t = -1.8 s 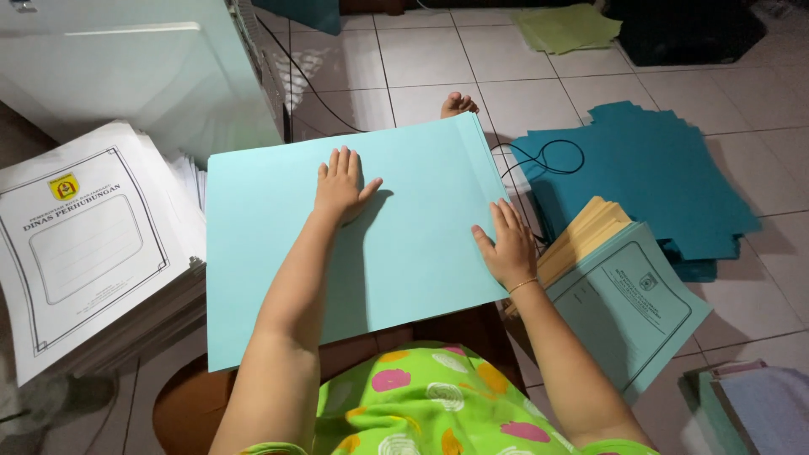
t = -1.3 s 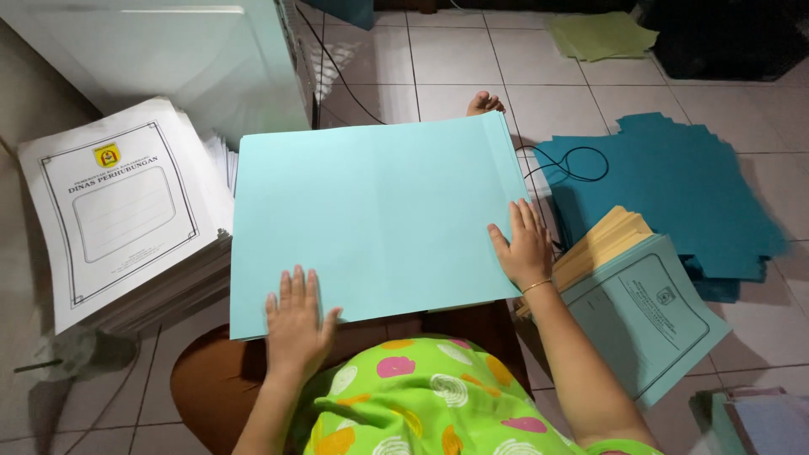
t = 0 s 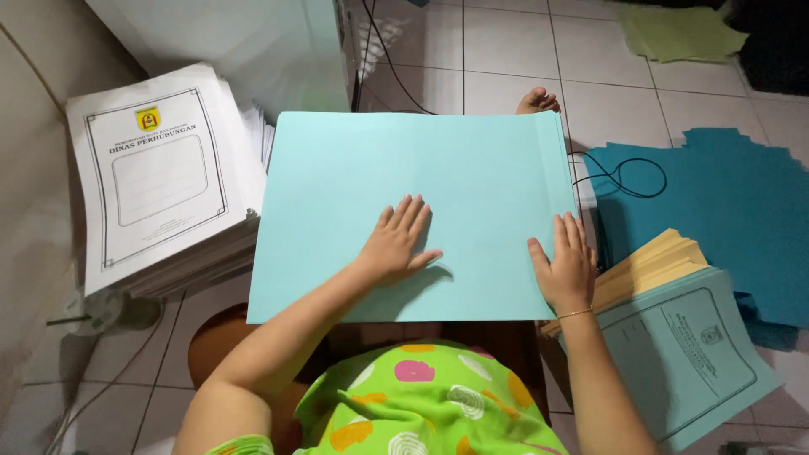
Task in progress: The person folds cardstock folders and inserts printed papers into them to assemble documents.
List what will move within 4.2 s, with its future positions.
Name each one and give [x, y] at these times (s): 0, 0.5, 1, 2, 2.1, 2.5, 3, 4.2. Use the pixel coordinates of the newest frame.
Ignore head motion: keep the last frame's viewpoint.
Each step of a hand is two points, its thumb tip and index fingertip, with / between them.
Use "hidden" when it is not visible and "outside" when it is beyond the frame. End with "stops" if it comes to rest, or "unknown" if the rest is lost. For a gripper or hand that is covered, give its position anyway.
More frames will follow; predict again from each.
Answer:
light blue unfolded cardstock folder: [416, 212] [416, 212] [416, 212] [416, 212] [416, 212] [415, 215] [415, 214] [384, 213]
left hand: [441, 256]/[427, 210] [452, 316]/[465, 257] [447, 160]/[419, 124] [404, 298]/[370, 252] [360, 278]/[316, 249] [292, 251]/[258, 253] [297, 257]/[263, 256] [377, 275]/[363, 233]
right hand: [530, 238]/[553, 218] [529, 242]/[553, 220] [531, 239]/[552, 219] [528, 242]/[551, 220] [528, 242]/[552, 221] [530, 242]/[577, 225] [555, 235]/[578, 222] [545, 262]/[561, 257]

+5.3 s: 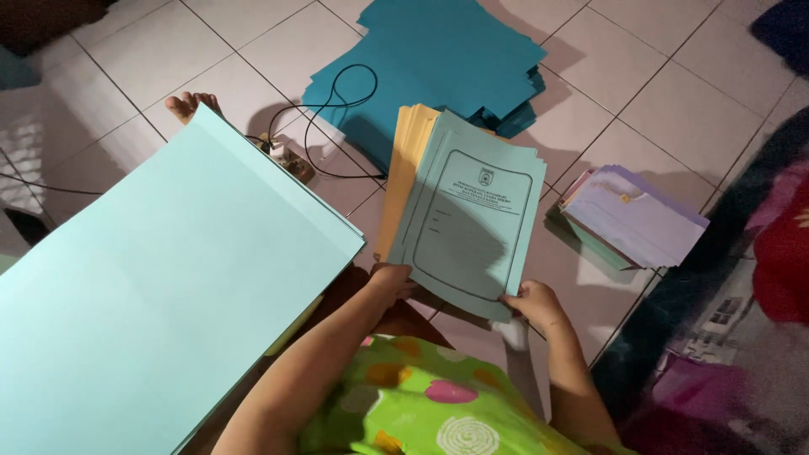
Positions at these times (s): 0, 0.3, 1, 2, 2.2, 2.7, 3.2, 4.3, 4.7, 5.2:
light blue folder with printed cover: [470, 217] [469, 218] [207, 216] [191, 258] [198, 251] [115, 331] [98, 355] [119, 326] stops
left hand: [376, 290]/[391, 285] [418, 271]/[409, 264] [238, 361]/[207, 342] [276, 344]/[225, 356] [271, 331]/[238, 349] [161, 410]/[204, 399] [153, 440]/outside [184, 323]/[134, 306] [177, 322]/[135, 307] [161, 320]/[127, 309]
right hand: [497, 299]/[514, 295] [511, 294]/[528, 287] [355, 230]/[362, 217] [321, 265]/[312, 219] [315, 263]/[311, 217] [290, 268]/[305, 222] [316, 230]/[332, 235] [179, 184]/[211, 146] [244, 242]/[275, 192] [196, 198]/[227, 155]

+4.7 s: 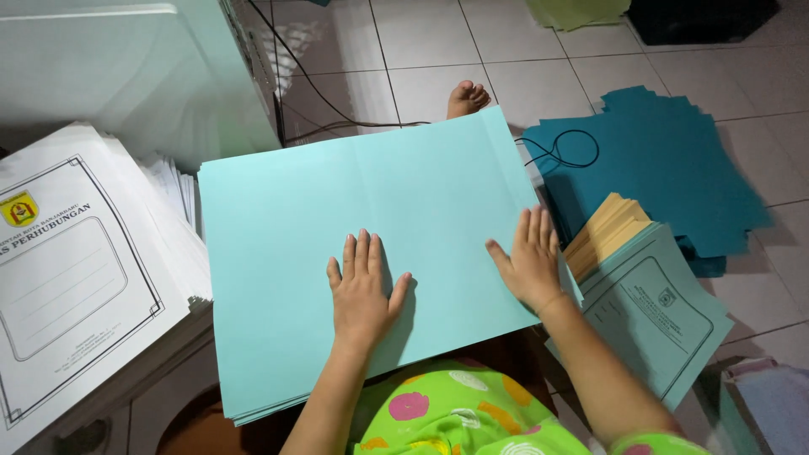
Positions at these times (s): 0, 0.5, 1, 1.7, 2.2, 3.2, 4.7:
left hand: [409, 274]/[376, 239] [397, 264]/[368, 235] [387, 256]/[355, 231] [369, 253]/[353, 228] stops
right hand: [486, 240]/[525, 213] [469, 182]/[504, 159] [422, 318]/[443, 269] [416, 346]/[429, 286] [504, 274]/[532, 243] [488, 214]/[523, 192] [429, 341]/[447, 285]

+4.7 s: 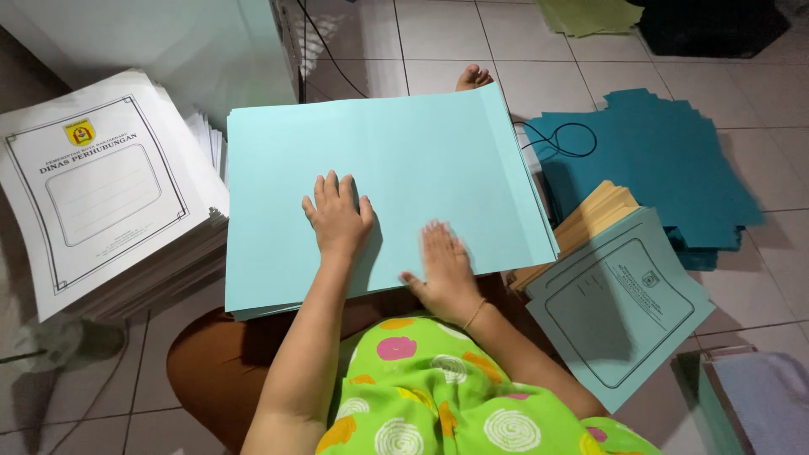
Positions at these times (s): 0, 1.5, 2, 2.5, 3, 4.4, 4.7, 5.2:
right hand: [404, 269]/[428, 230] [489, 218]/[527, 200] [458, 111]/[487, 100] [442, 243]/[477, 215] [481, 241]/[514, 217] [473, 169]/[504, 154] [482, 222]/[518, 205] [460, 129]/[488, 114]

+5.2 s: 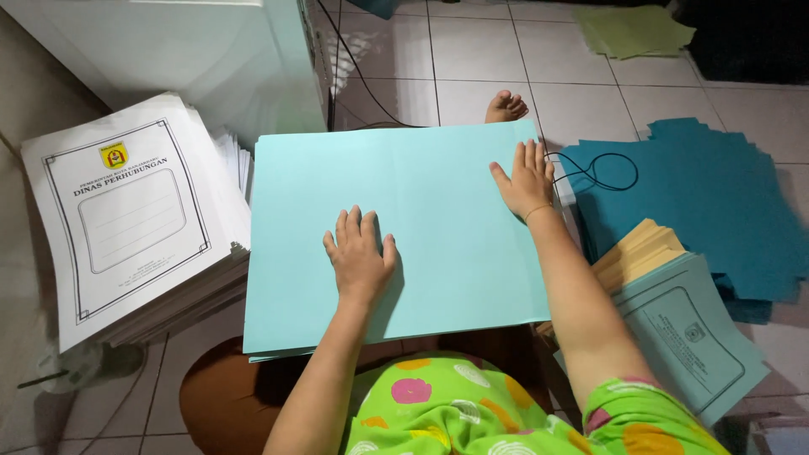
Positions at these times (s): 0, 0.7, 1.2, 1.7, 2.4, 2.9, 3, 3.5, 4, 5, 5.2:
left hand: [389, 238]/[372, 216] [389, 236]/[372, 214] [389, 235]/[372, 214] [423, 274]/[423, 233] [428, 175]/[400, 144] [427, 249]/[441, 201] [429, 181]/[420, 142] [440, 345]/[446, 290] [376, 308]/[322, 278] [430, 283]/[442, 237] [420, 177]/[411, 142]
right hand: [492, 164]/[522, 148] [423, 334]/[431, 283] [412, 343]/[421, 287] [522, 240]/[553, 221] stops

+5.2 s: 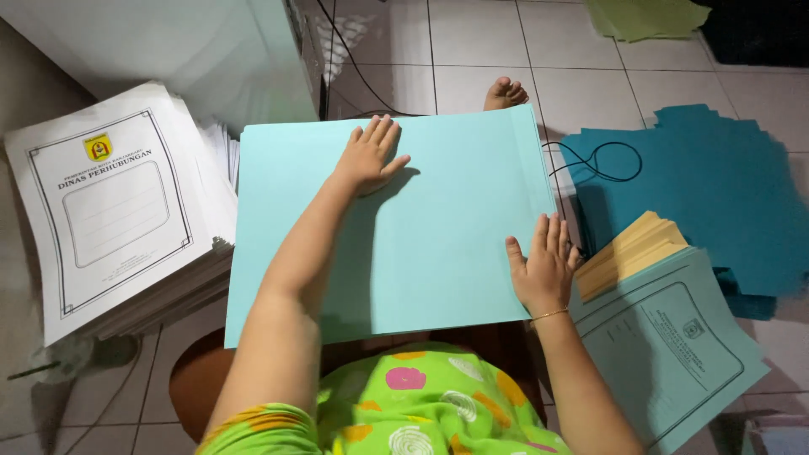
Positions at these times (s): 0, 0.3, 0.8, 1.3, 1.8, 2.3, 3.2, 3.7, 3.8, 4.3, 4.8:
left hand: [409, 169]/[401, 132] [426, 287]/[432, 231] [419, 157]/[399, 124] [377, 344]/[364, 284] [408, 316]/[364, 267] [361, 315]/[308, 274] [419, 341]/[432, 266] [418, 151]/[393, 120] [431, 184]/[411, 149] [307, 309]/[266, 278] [392, 315]/[361, 272]

